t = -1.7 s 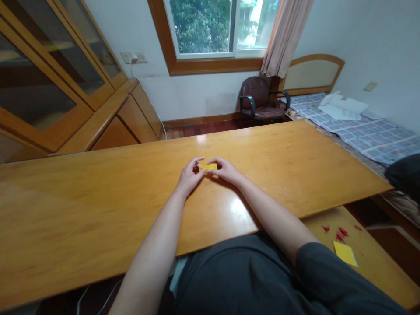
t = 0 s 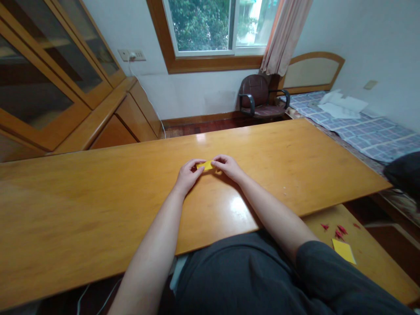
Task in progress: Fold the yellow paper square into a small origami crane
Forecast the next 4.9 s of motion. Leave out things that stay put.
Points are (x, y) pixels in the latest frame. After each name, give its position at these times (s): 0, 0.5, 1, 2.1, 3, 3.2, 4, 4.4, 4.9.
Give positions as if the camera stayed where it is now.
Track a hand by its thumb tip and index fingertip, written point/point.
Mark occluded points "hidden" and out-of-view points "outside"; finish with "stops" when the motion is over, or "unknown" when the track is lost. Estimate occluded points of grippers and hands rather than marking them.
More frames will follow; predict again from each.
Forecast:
left hand: (204, 167)/(205, 163) (204, 167)/(205, 162) (203, 167)/(204, 163) (202, 166)/(203, 161) (202, 168)/(200, 155) (202, 168)/(200, 156) (207, 168)/(207, 166) (205, 167)/(204, 163) (206, 168)/(203, 159)
right hand: (211, 163)/(213, 164) (212, 162)/(213, 164) (212, 163)/(212, 163) (213, 161)/(213, 164) (208, 172)/(205, 169) (209, 170)/(207, 170) (210, 166)/(209, 166) (209, 167)/(209, 163) (214, 161)/(215, 155)

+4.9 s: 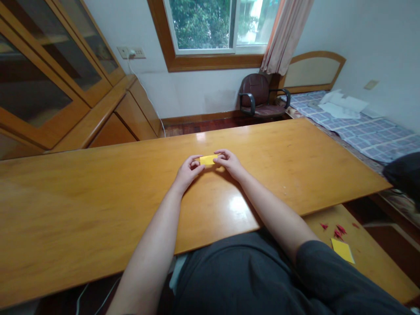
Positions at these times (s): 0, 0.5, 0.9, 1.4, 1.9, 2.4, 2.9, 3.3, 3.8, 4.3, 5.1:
folded yellow origami paper: (209, 160) (209, 161) (208, 162) (208, 163) (206, 162) (210, 168) stops
left hand: (205, 167)/(203, 158) (209, 169)/(209, 168) (210, 172)/(210, 164) (210, 170)/(209, 163) (205, 166)/(204, 166) (208, 170)/(205, 171) (207, 170)/(205, 171) (207, 168)/(206, 169) (203, 164)/(203, 167) (204, 164)/(204, 166) (205, 167)/(204, 170)
right hand: (214, 160)/(215, 154) (213, 161)/(215, 155) (213, 163)/(213, 157) (212, 164)/(212, 158) (210, 168)/(211, 163) (209, 167)/(210, 164) (209, 167)/(213, 164) (209, 166)/(212, 164) (209, 165)/(210, 166) stops

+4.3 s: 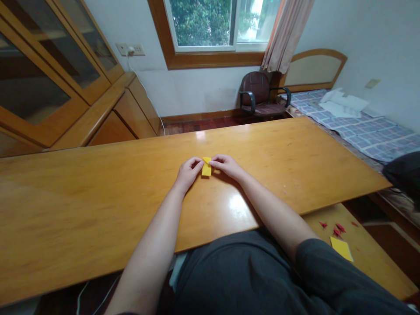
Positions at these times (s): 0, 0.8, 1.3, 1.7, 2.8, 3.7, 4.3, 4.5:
folded yellow origami paper: (207, 166) (208, 169) (209, 171) stops

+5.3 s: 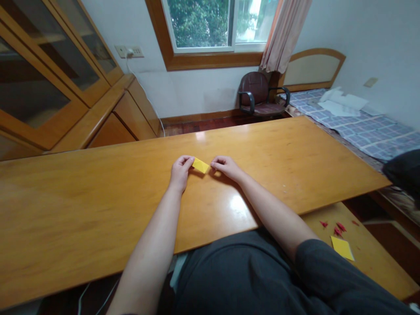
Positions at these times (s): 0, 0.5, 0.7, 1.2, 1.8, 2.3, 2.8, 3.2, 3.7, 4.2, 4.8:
left hand: (194, 159)/(193, 160) (195, 159)/(194, 160) (199, 162)/(197, 160) (203, 164)/(201, 160) (204, 165)/(203, 164) (205, 165)/(204, 166) (204, 165)/(203, 166) (197, 160)/(197, 159) (205, 166)/(205, 167) (204, 166)/(204, 169) (202, 165)/(202, 166)
right hand: (210, 164)/(211, 167) (209, 165)/(209, 167) (211, 163)/(212, 166) (209, 168)/(207, 159) (209, 166)/(207, 160) (209, 165)/(209, 166) (211, 162)/(212, 165) (212, 159)/(213, 162) (208, 166)/(207, 166) (211, 165)/(211, 166) (208, 164)/(208, 163)

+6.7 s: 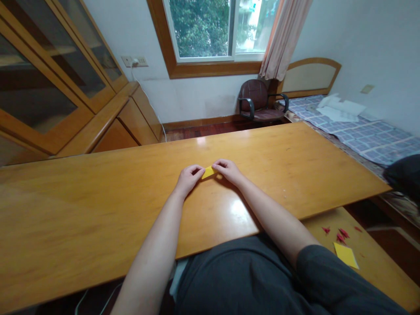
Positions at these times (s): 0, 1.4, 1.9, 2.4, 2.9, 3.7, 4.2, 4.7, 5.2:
left hand: (205, 170)/(204, 173) (202, 167)/(202, 165) (210, 175)/(209, 161) (209, 172)/(210, 161) (207, 170)/(206, 160) (203, 169)/(203, 161) (201, 168)/(199, 158) (200, 166)/(198, 158) (200, 167)/(202, 159)
right hand: (213, 166)/(213, 169) (215, 162)/(216, 167) (212, 165)/(214, 169) (213, 164)/(214, 169) (210, 166)/(211, 170) (211, 170)/(212, 174) (211, 169)/(210, 162) (216, 174)/(204, 171) (216, 169)/(208, 168)

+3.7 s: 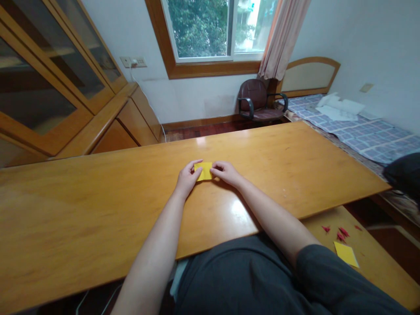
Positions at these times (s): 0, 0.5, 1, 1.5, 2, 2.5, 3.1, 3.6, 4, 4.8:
left hand: (202, 169)/(202, 161) (201, 168)/(198, 158) (200, 166)/(198, 159) (200, 167)/(201, 159) (203, 175)/(205, 167) (206, 172)/(204, 170) (205, 172)/(202, 165) (203, 168)/(204, 166) (204, 169)/(203, 168) (205, 170)/(206, 169)
right hand: (211, 170)/(212, 174) (211, 169)/(209, 162) (216, 174)/(204, 171) (216, 169)/(207, 168) (217, 169)/(208, 166) (210, 168)/(210, 170) (210, 168)/(213, 169) (210, 169)/(210, 167) stops

